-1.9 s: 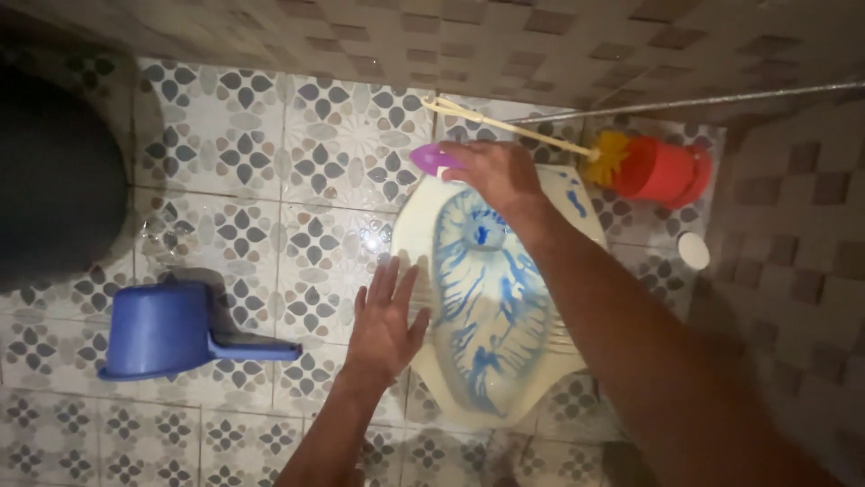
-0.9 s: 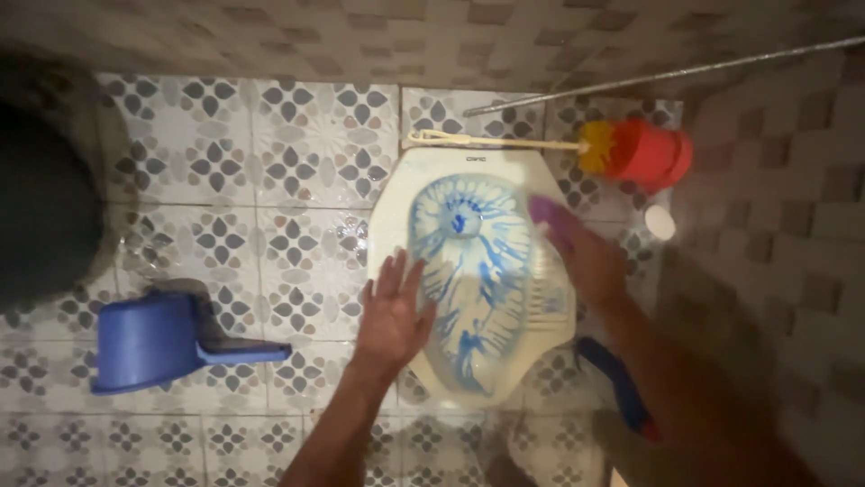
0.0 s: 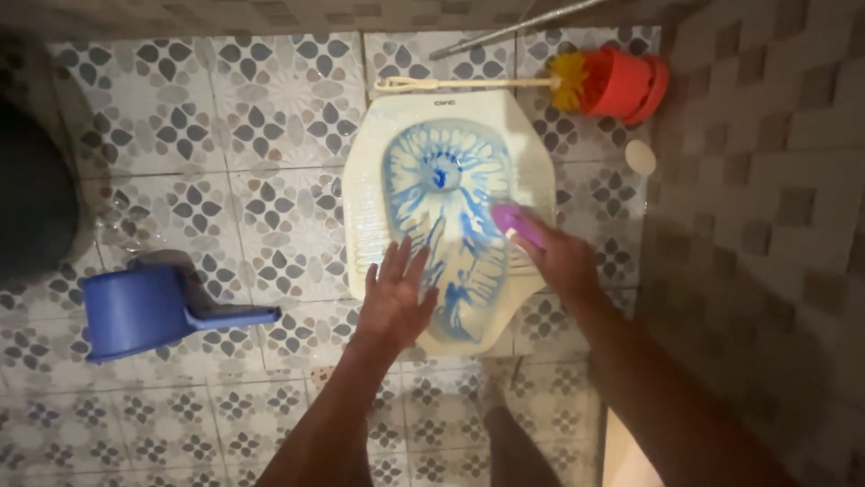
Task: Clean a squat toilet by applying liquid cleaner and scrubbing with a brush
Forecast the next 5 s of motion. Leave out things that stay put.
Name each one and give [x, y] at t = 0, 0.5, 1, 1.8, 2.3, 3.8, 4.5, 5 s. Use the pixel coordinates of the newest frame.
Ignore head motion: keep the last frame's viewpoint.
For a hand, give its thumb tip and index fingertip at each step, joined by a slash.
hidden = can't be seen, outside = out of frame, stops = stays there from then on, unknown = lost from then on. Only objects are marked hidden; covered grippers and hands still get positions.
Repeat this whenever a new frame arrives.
purple hand scrub brush: [522, 229] [517, 196] [549, 192] [539, 216] [513, 289] [424, 453] [364, 415] [383, 416]
left hand: [435, 296]/[427, 249] [441, 302]/[430, 255] [443, 299]/[437, 254] [425, 311]/[419, 266] [413, 329]/[411, 283] [377, 449]/[357, 406] [329, 460]/[314, 414] [350, 453]/[336, 406]
right hand: [506, 240]/[510, 212] [511, 202]/[519, 183] [528, 196]/[541, 183] [511, 215]/[530, 197] [492, 287]/[502, 258] [442, 462]/[410, 438] [344, 413]/[357, 387] [377, 427]/[370, 398]

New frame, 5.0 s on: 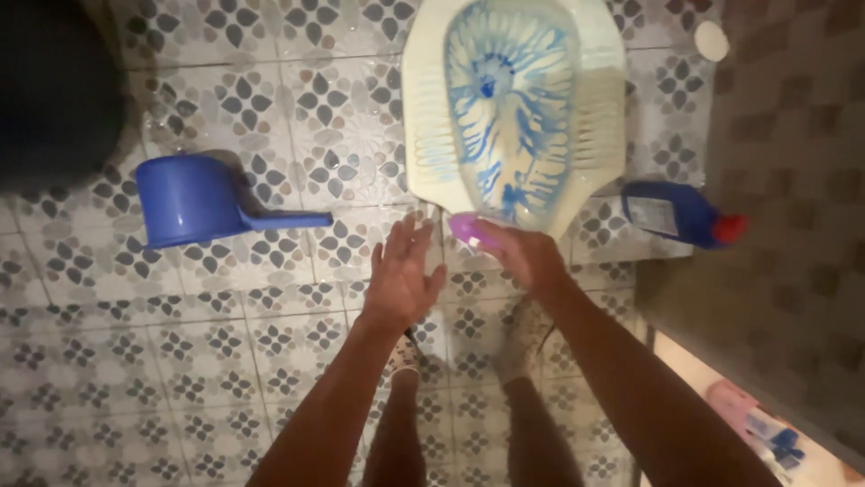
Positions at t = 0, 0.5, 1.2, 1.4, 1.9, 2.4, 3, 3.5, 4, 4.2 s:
purple hand scrub brush: [480, 235] [568, 143] [785, 52] [760, 44] [689, 49] hidden hidden hidden [645, 56] [645, 56]
left hand: [446, 274]/[433, 226] [480, 260]/[464, 192] [502, 202]/[454, 26] [613, 115]/outside [656, 11]/outside [546, 23]/outside [430, 28]/outside [392, 62]/[345, 30] [462, 29]/outside [506, 18]/outside
right hand: [474, 245]/[466, 219] [579, 151]/[587, 114] outside outside outside outside outside outside outside outside

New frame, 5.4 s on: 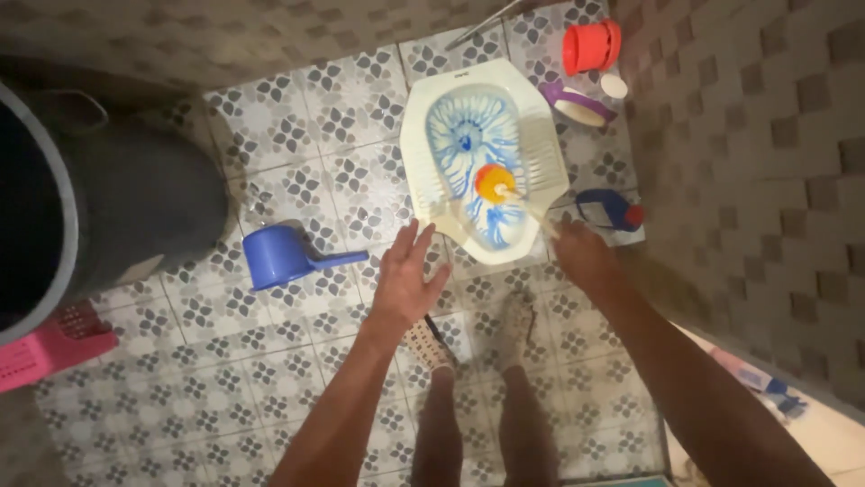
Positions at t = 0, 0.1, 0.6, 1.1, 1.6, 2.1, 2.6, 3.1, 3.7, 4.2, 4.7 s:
long toilet brush with yellow-orange bristles: [523, 204] [528, 194] [491, 197] [508, 233] [504, 216] [495, 203] [513, 251] [496, 192] [491, 201] [505, 253] [513, 218]
left hand: [449, 270]/[434, 225] [465, 266]/[450, 222] [479, 269]/[461, 232] [479, 270]/[462, 233] [478, 273]/[463, 236] [473, 274]/[457, 237] [453, 277]/[434, 240] [435, 273]/[423, 234] [402, 259]/[401, 219] [425, 255]/[419, 215] [431, 256]/[420, 215]
right hand: [555, 251]/[553, 233] [574, 242]/[569, 222] [527, 246]/[529, 230] [552, 283]/[547, 263] [543, 264]/[537, 245] [527, 252]/[525, 234] [550, 301]/[545, 277] [512, 239]/[520, 234] [495, 262]/[509, 253] [521, 302]/[527, 300] [523, 269]/[531, 270]

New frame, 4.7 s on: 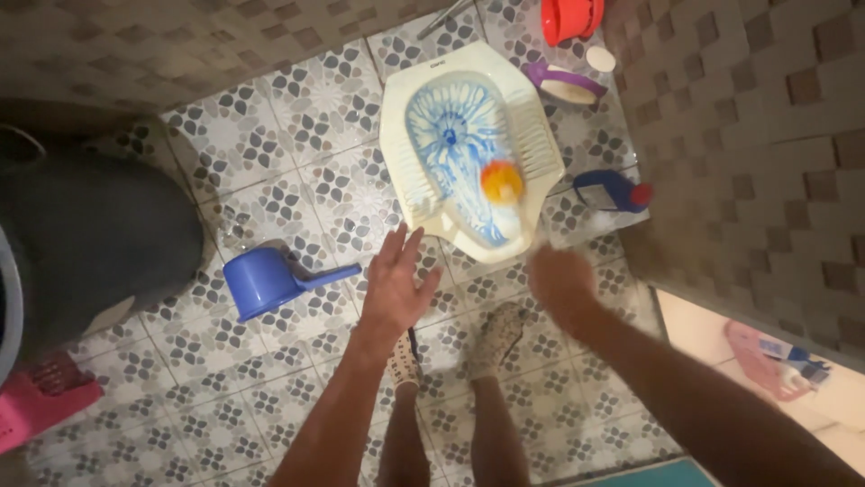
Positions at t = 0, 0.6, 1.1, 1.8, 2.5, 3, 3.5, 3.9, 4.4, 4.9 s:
long toilet brush with yellow-orange bristles: [520, 218] [531, 185] [509, 182] [455, 177] [462, 181] [505, 222] [464, 145] [476, 159] [470, 143] [453, 108]
left hand: [441, 275]/[424, 230] [446, 265]/[428, 221] [444, 261]/[425, 219] [430, 266]/[410, 225] [418, 255]/[402, 213] [418, 251]/[406, 209] [441, 235]/[424, 198] [468, 202]/[439, 171] [439, 203]/[409, 172] [425, 184]/[398, 152]
right hand: [542, 274]/[550, 274] [563, 234]/[567, 227] [544, 234]/[549, 228] [484, 224]/[489, 221] [499, 224]/[507, 223] [567, 260]/[563, 256] [505, 185]/[505, 176] [521, 179]/[530, 182] [514, 158]/[526, 165] [492, 123]/[501, 124]

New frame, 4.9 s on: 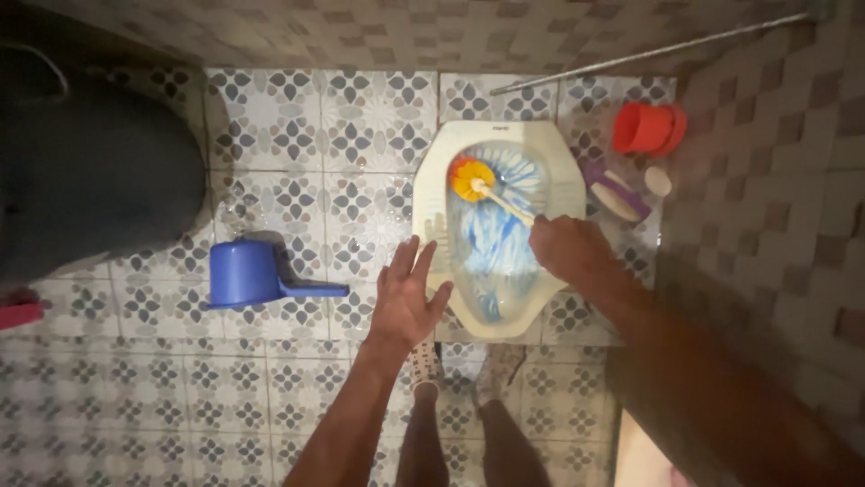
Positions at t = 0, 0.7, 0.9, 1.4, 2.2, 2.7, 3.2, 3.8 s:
long toilet brush with yellow-orange bristles: [504, 204] [522, 180] [528, 175] [567, 203] [546, 219] [560, 213] [517, 195] [522, 194]
right hand: [538, 236]/[547, 239] [553, 193]/[559, 202] [568, 197]/[572, 202] [616, 224]/[621, 230] [573, 252]/[583, 267] [589, 242]/[595, 245] [550, 224]/[548, 218] [557, 216]/[562, 215]

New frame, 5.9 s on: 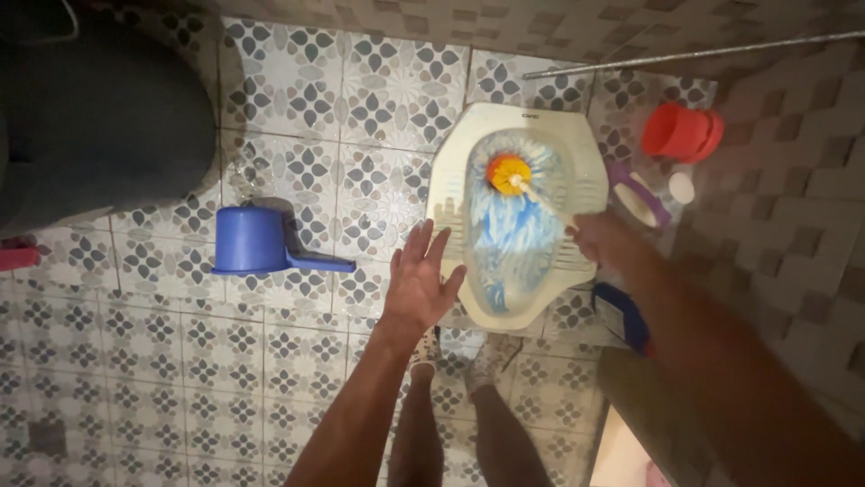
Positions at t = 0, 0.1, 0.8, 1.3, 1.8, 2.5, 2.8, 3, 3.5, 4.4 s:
long toilet brush with yellow-orange bristles: [541, 202] [538, 200] [537, 204] [536, 203] [583, 207] [574, 228] [554, 272] [570, 233] [625, 242] [778, 126]
left hand: [463, 272]/[449, 230] [465, 273]/[451, 230] [464, 274]/[451, 230] [466, 271]/[454, 227] [465, 280]/[452, 236] [460, 289]/[447, 243] [465, 293]/[453, 245] [471, 299]/[458, 252] [503, 299]/[492, 246] [554, 247]/[544, 188]
right hand: [580, 222]/[589, 232] [567, 239]/[572, 240] [568, 250]/[572, 248] [566, 229]/[560, 248] [623, 249]/[631, 259] [614, 278]/[622, 280] [605, 298]/[592, 313] [590, 314]/[607, 285] [680, 278]/[682, 289] [830, 152]/[826, 166]

